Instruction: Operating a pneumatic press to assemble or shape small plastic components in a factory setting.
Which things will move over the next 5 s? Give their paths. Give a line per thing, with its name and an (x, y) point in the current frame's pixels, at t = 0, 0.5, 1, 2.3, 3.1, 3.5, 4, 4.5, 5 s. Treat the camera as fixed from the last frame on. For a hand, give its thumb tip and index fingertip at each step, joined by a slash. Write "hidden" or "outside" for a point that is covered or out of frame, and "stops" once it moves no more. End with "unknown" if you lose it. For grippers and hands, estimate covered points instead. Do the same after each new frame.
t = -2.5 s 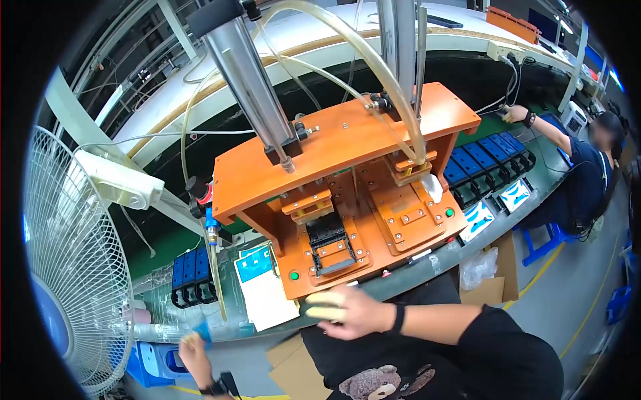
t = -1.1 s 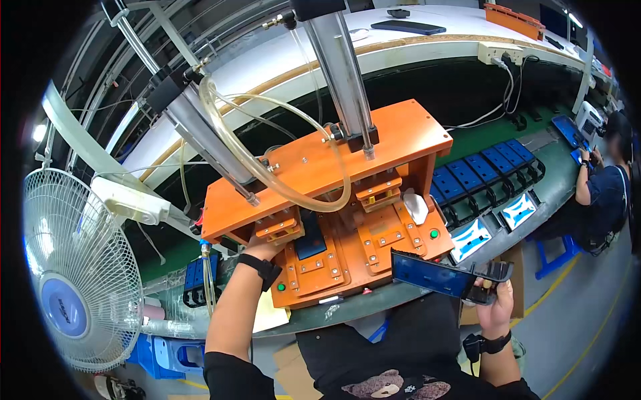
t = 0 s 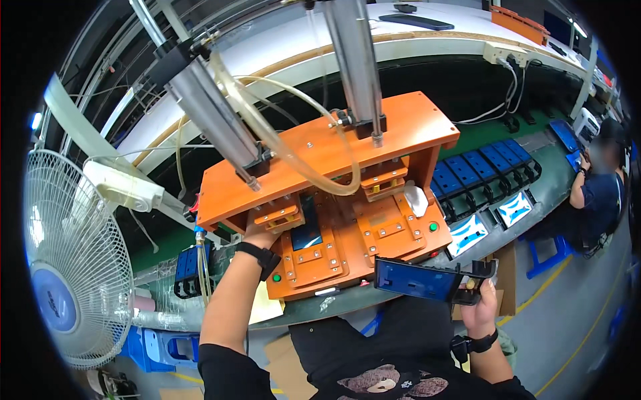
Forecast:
black and blue plastic housing: (433, 281) (428, 280) (423, 283) (264, 347) (216, 263) (211, 260) (214, 265) stops
left hand: (289, 206)/(283, 190) (282, 201)/(280, 185) (294, 207)/(287, 185) (264, 354)/(276, 339) (230, 271)/(218, 275) (226, 266)/(211, 266) (189, 268)/(185, 267) (184, 288)/(184, 288) (207, 317)/(208, 316)
right hand: (488, 279)/(478, 272) (485, 279)/(476, 271) (483, 280)/(473, 274) (314, 358)/(300, 350) (348, 355)/(344, 342) (348, 357)/(345, 344) (353, 353)/(350, 339) (349, 348)/(348, 334) (369, 331)/(364, 317)

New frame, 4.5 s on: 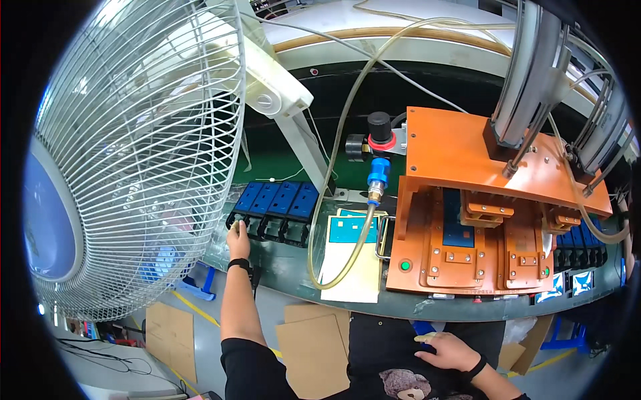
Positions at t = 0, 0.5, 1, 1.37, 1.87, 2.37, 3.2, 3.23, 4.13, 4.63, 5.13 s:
black and blue plastic housing: hidden hidden (589, 205) (576, 196) (583, 212) (561, 310) (462, 254) (462, 254) (464, 248) stops
left hand: (243, 220)/(241, 220) (265, 268)/(264, 265) (388, 252)/(386, 236) (394, 251)/(389, 245) (386, 249)/(390, 238) (453, 355)/(469, 333) (434, 276)/(456, 243) (434, 276)/(457, 243) (371, 300)/(368, 279) (357, 289)/(354, 281) (350, 283)/(348, 279)
right hand: (419, 355)/(419, 340) (456, 347)/(453, 331) (580, 228)/(579, 227) (571, 203)/(581, 198) (586, 210)/(580, 214) (525, 365)/(518, 338) (465, 343)/(460, 324) (466, 343)/(462, 324) (446, 354)/(440, 336) (414, 348)/(406, 330) (368, 325)/(367, 293)

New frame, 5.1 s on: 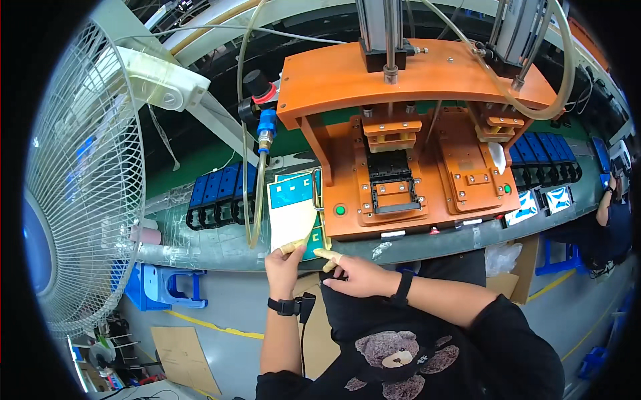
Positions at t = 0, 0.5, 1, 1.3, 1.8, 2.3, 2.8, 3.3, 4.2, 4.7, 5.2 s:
black and blue plastic housing: (392, 182) (392, 182) (392, 182) (392, 182) (392, 182) (392, 182) (388, 178) (509, 236) (475, 260) (379, 293) (238, 259)
blue adhesive film: (290, 191) (298, 224) (316, 283) (362, 265) hidden hidden hidden (385, 185) (375, 158) (388, 159) (388, 159)
pale yellow backing sheet: (292, 220) (304, 253) (357, 309) (444, 327) (505, 331) (499, 353) hidden hidden hidden hidden hidden
left hand: (303, 248)/(302, 245) (307, 296)/(302, 290) (356, 302)/(329, 282) (358, 292)/(355, 282) (402, 304)/(402, 297) (398, 296)/(400, 288) (364, 293)/(372, 279) (360, 153)/(359, 139) (347, 146)/(349, 128) (371, 326)/(345, 286) (245, 277)/(235, 241)
right hand: (327, 284)/(318, 252) (324, 277)/(322, 257) (348, 289)/(347, 287) (375, 298)/(372, 290) (516, 335)/(513, 337) (489, 261)/(497, 243) (403, 218)/(402, 207) (552, 250)/(543, 240) (523, 266)/(512, 257) (418, 295)/(408, 287) (380, 285)/(372, 283)

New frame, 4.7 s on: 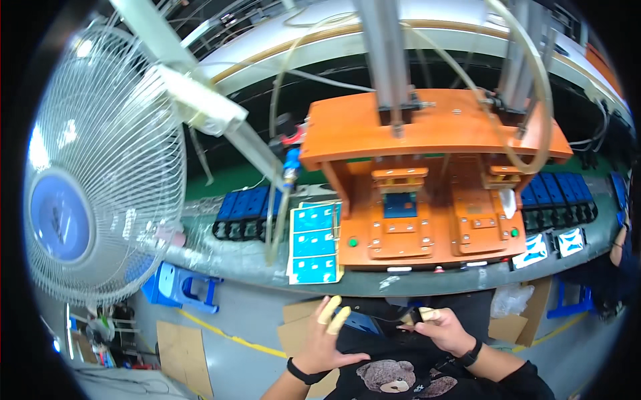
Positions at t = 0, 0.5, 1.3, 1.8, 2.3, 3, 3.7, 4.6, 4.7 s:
black and blue plastic housing: (379, 320) (255, 272) (258, 263) stops
black and blue plastic housing: hidden hidden hidden (527, 159) (536, 155) (471, 275) (406, 237) (399, 224) (399, 224)
left hand: (367, 349)/(347, 309) (259, 290)/(255, 256) (328, 293)/(328, 276) (343, 233)/(338, 219) (351, 232)/(341, 216) (345, 266)/(341, 249) (393, 281)/(404, 247) (363, 267)/(357, 239) (363, 268)/(358, 241)
right hand: (416, 327)/(407, 318) (384, 314)/(377, 311) (516, 277)/(508, 265) (521, 160)/(535, 154) (529, 153)/(535, 149) (465, 337)/(446, 303) (436, 265)/(410, 255) (437, 306)/(425, 303) (437, 306)/(425, 303)

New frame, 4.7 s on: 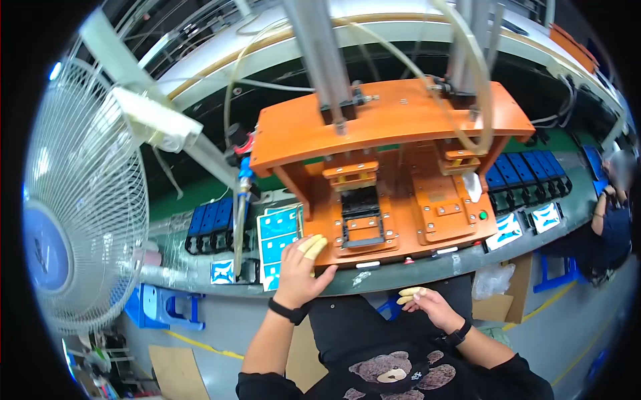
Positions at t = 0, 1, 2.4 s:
black and blue plastic housing: (362, 217) (362, 217) (467, 255)
blue adhesive film: (272, 276) (290, 274) (351, 233)
left hand: (333, 266)/(324, 241) (311, 281)/(305, 271) (333, 202)/(332, 194)
right hand: (414, 296)/(402, 294) (349, 308)/(341, 300) (530, 258)/(518, 251)

